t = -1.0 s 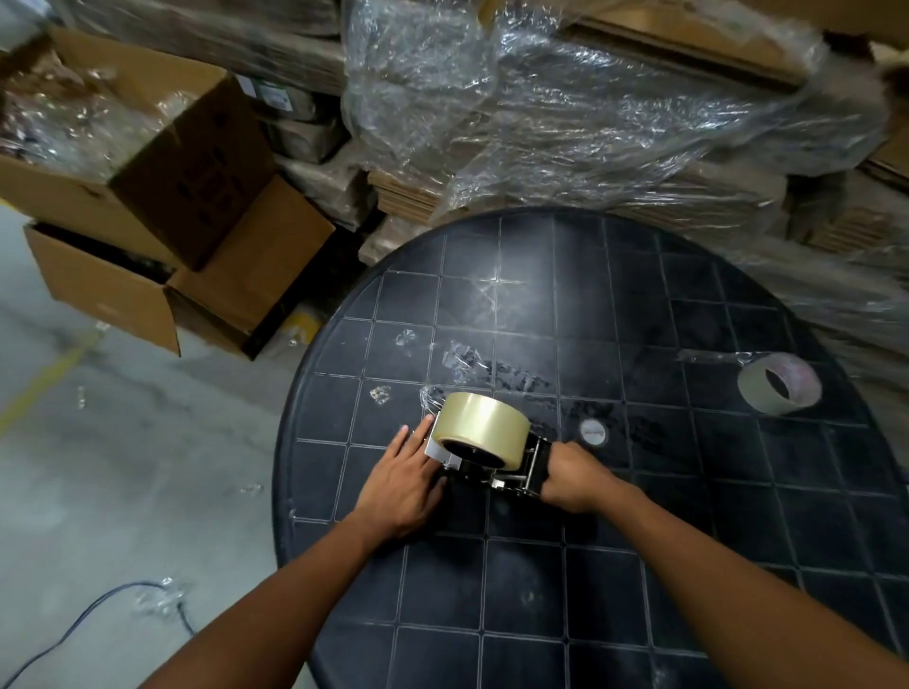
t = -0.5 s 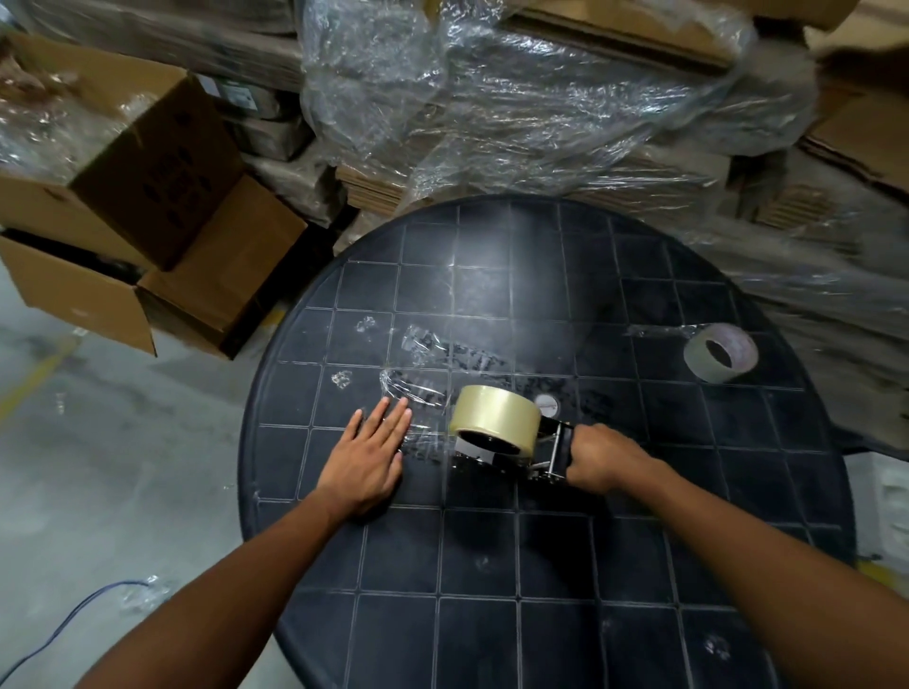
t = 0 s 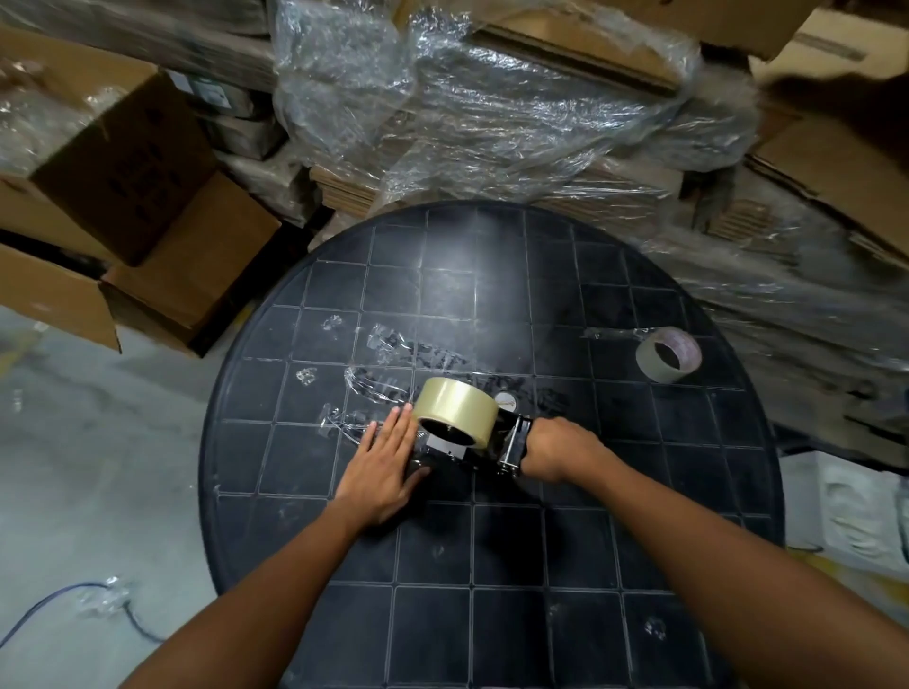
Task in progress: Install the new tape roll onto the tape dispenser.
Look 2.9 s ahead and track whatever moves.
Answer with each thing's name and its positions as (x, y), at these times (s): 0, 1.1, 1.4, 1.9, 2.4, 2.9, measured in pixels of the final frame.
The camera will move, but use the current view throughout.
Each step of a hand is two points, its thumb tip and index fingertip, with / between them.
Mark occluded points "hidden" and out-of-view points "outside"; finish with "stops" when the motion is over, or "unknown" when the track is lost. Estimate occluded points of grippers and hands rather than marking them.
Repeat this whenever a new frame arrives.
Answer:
tape dispenser with clear tape roll: (469, 428) (466, 436) (466, 429) (659, 408) (615, 451) (609, 448)
left hand: (430, 463)/(410, 416) (424, 465)/(413, 426) (424, 465)/(413, 423) (437, 459)/(414, 425) (473, 464)/(455, 427) (490, 457)/(465, 418)
right hand: (522, 462)/(530, 452) (528, 454)/(536, 436) (530, 455)/(533, 444) (668, 482)/(686, 485) (568, 481)/(575, 499) (566, 493)/(597, 513)

